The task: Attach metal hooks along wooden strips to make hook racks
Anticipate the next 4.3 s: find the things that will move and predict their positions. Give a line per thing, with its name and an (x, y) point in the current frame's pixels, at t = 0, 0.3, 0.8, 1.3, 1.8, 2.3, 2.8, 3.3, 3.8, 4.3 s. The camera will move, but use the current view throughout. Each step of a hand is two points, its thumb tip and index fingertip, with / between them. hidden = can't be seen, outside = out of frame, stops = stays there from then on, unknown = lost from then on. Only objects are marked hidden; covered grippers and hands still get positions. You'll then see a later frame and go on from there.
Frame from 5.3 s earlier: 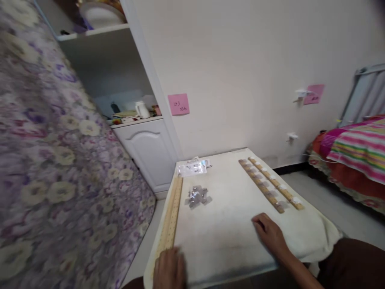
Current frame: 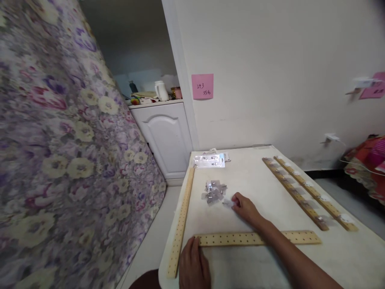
metal hook with clear pad: (228, 203) (229, 212) (223, 245) (205, 243) (197, 242) stops
left hand: (200, 254)/(198, 237) (200, 253)/(196, 236) (201, 263)/(203, 253) (197, 266)/(200, 253) (194, 273)/(196, 251) stops
right hand: (236, 207)/(233, 202) (237, 210)/(233, 208) (227, 234)/(222, 233) (205, 229)/(200, 232) (199, 229)/(194, 232) (200, 229)/(194, 232) (197, 237)/(195, 231) (197, 238)/(195, 231) (197, 240)/(195, 231) (197, 233)/(195, 229)

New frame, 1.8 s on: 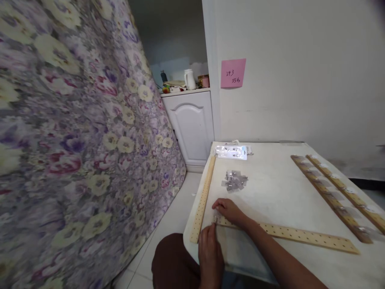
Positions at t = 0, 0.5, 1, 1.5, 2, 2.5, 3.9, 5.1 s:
metal hook with clear pad: hidden hidden hidden hidden hidden hidden (243, 191) (239, 234)
left hand: (212, 241)/(215, 224) (211, 240)/(215, 223) (212, 239)/(216, 223) (212, 239)/(216, 223) (213, 240)/(216, 223) (211, 240)/(214, 222) (215, 236)/(222, 236) (240, 238)/(239, 247)
right hand: (218, 208)/(213, 209) (219, 208)/(213, 209) (216, 214)/(214, 209) (216, 215)/(214, 209) (215, 217)/(214, 209) (216, 210)/(214, 207) (247, 196)/(248, 198) (245, 230)/(242, 226)

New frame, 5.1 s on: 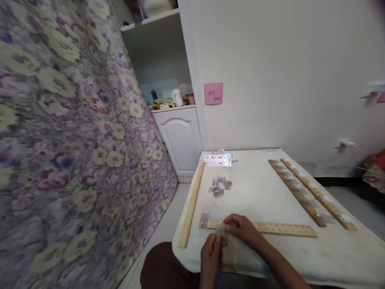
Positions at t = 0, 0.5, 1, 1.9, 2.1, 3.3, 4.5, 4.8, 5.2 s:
metal hook with clear pad: (221, 234) (217, 226) (216, 223) stops
left hand: (221, 236)/(222, 247) (215, 236)/(218, 243) (213, 238)/(217, 231) (212, 242)/(215, 228) stops
right hand: (227, 230)/(225, 227) (218, 219)/(218, 221) (219, 215)/(220, 218) (219, 214)/(220, 219) (219, 214)/(220, 219) (219, 214)/(220, 218) (219, 214)/(220, 218) (218, 214)/(220, 218) (217, 221)/(220, 219)

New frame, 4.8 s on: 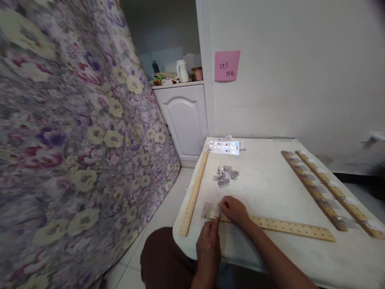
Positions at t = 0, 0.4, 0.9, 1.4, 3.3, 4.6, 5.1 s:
metal hook with clear pad: hidden hidden hidden hidden (234, 195) (250, 238) (234, 217)
left hand: (214, 232)/(219, 218) (214, 231)/(219, 218) (214, 231)/(219, 218) (211, 233)/(216, 222) (212, 233)/(218, 225) (245, 233)/(247, 247) (233, 239)/(237, 231)
right hand: (222, 204)/(224, 209) (220, 211)/(223, 209) (219, 212)/(220, 206) (231, 195)/(229, 196) (238, 196)/(237, 191) (253, 227)/(255, 229) (238, 207)/(241, 211)

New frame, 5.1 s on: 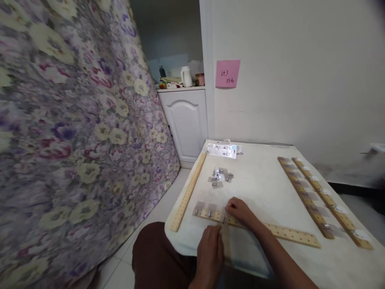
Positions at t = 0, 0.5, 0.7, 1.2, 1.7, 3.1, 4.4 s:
perforated wooden strip: (251, 225) (251, 225) (251, 225) (251, 225) (251, 225) (251, 225) (244, 219)
metal hook with clear pad: (223, 217) (223, 216) (223, 217) (223, 217) (224, 216) (223, 214) (218, 206)
left hand: (219, 237)/(224, 230) (216, 242)/(223, 224) (216, 241)/(223, 223) (216, 240)/(223, 221) (215, 241)/(222, 222) (215, 240)/(222, 221) (214, 240)/(222, 231)
right hand: (228, 208)/(231, 212) (227, 208)/(230, 212) (228, 208)/(230, 212) (227, 207)/(230, 211) (226, 208)/(228, 211) (226, 208)/(224, 204) (239, 223)/(236, 212)

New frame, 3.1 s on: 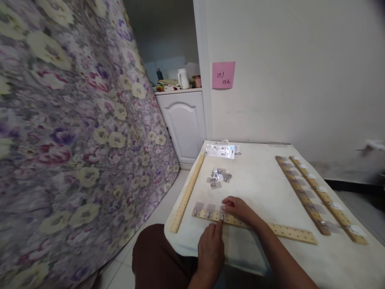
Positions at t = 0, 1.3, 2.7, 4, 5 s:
perforated wooden strip: (250, 224) (243, 218) stops
metal hook with clear pad: (223, 214) (217, 206) stops
metal hook with clear pad: hidden (215, 185) (217, 189) (229, 210) (229, 210)
left hand: (214, 240)/(221, 221) (214, 240)/(221, 230) unknown
right hand: (224, 208)/(223, 204) (238, 222)/(235, 212) (222, 185)/(222, 187) (228, 202)/(228, 205) (229, 202)/(229, 205)

